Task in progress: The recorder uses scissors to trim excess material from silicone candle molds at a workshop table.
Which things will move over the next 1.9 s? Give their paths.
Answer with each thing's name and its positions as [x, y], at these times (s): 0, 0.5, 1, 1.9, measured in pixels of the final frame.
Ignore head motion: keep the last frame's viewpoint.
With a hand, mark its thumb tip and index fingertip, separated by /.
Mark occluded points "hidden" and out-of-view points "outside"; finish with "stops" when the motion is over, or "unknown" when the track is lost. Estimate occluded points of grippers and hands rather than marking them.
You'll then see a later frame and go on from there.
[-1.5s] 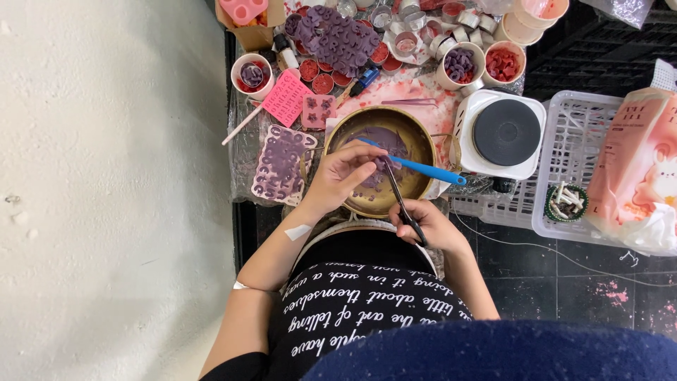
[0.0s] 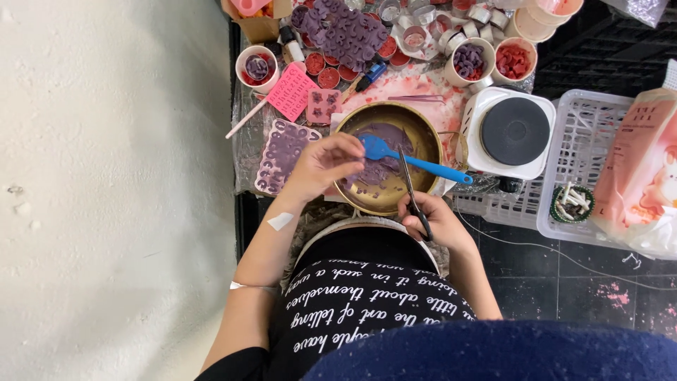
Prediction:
small purple wax piece: [358, 157] [303, 130] hidden hidden
left hand: [358, 168]/[357, 158] [298, 129]/[301, 119] [268, 67]/[267, 63] [358, 174]/[360, 164]

